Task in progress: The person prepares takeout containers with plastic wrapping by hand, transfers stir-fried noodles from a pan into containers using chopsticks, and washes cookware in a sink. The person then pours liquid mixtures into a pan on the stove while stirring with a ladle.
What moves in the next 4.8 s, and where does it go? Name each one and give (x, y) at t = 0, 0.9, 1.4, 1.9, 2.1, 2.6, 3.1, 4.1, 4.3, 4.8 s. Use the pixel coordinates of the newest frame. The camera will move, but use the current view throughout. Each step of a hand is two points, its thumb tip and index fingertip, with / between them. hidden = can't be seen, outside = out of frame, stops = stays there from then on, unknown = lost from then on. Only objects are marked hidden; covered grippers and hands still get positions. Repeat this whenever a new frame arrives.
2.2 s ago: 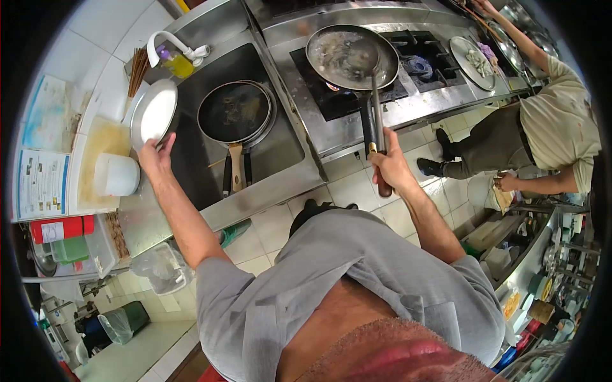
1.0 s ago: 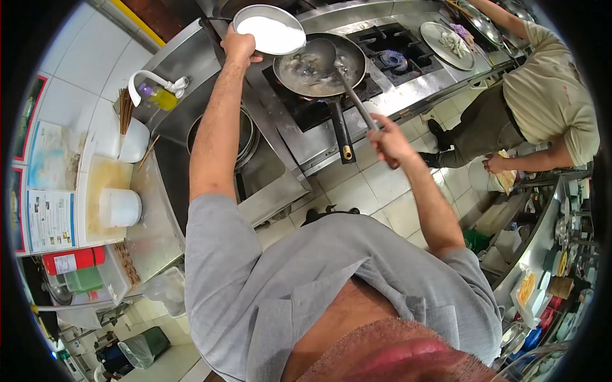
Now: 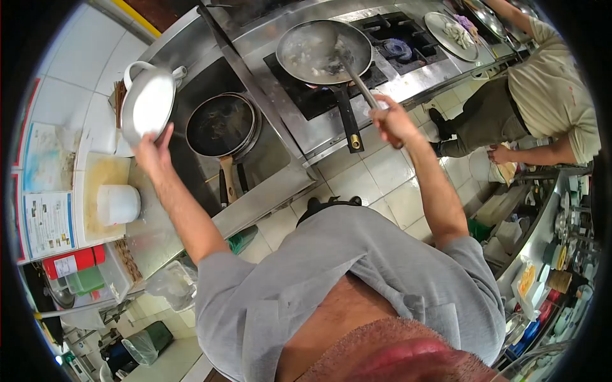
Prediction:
metal bowl of white liquid: (149, 105) (148, 220) stops
metal ladle with wooden handle: (361, 86) (354, 90) (360, 82) (383, 104) (384, 93) (385, 104) (505, 155) stops
left hand: (154, 132)/(146, 124) (161, 184)/(164, 182) (215, 145)/(218, 142) (341, 166)/(341, 161) (354, 175)/(354, 169) (351, 253)/(363, 258) (499, 263)/(500, 260) (569, 257)/(567, 255) (571, 235)/(571, 233) (557, 241)/(562, 237)
right hand: (371, 116)/(373, 104) (375, 131)/(375, 112) (381, 140)/(383, 110) (395, 130)/(389, 113) (384, 132)/(384, 109) (379, 133)/(378, 116) (506, 201)/(508, 193) (545, 245)/(543, 244) (562, 254)/(561, 255) (563, 256)/(562, 259)

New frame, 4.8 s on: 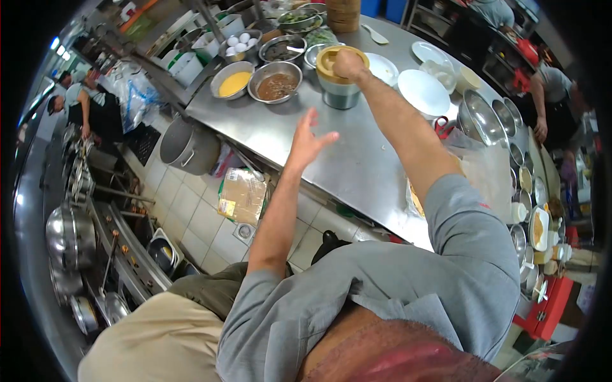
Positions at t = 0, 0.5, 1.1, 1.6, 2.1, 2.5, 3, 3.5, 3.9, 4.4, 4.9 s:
plastic tub of green liquid: (339, 88) (353, 143) (357, 131) (341, 262) outside outside outside outside outside outside outside
round yellow lid: (341, 63) (356, 116) (404, 108) (393, 134) stops
left hand: (335, 134)/(313, 107) (362, 147)/(333, 105) (333, 124)/(329, 121) (324, 297)/(314, 284) outside unknown
right hand: (335, 64)/(338, 60) (356, 114)/(349, 111) (404, 104)/(396, 103) (392, 96)/(388, 90) (330, 342)/(309, 329) outside outside outside outside outside outside

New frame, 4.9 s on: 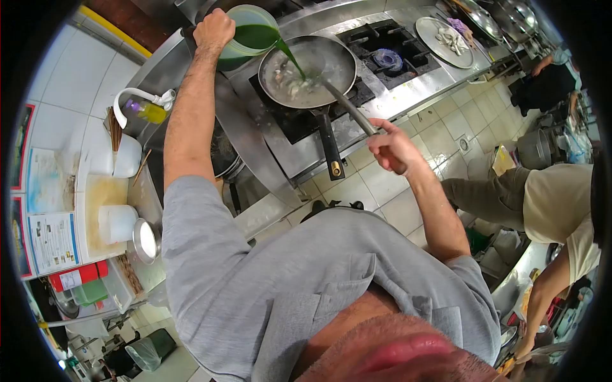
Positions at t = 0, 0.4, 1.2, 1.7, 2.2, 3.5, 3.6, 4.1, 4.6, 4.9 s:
metal ladle with wooden handle: (346, 105) (345, 97) (344, 99) (345, 112) (339, 112) (342, 114) (337, 122) (334, 113) (344, 108) (347, 113)
left hand: (227, 17)/(218, 16) (226, 16)/(221, 14) (226, 19)/(220, 17) (228, 20)/(222, 19) (227, 21)/(222, 19) (227, 23)/(221, 22) (227, 24)/(221, 22) (227, 23)/(222, 21) (210, 18)/(206, 18) (221, 6)/(220, 8)
right hand: (370, 143)/(367, 124) (369, 143)/(368, 122) (367, 148)/(366, 126) (359, 166)/(362, 139) (367, 150)/(363, 128) (360, 158)/(363, 132) (353, 171)/(358, 142) (362, 148)/(361, 128) (360, 150)/(362, 128) (358, 145)/(360, 127)

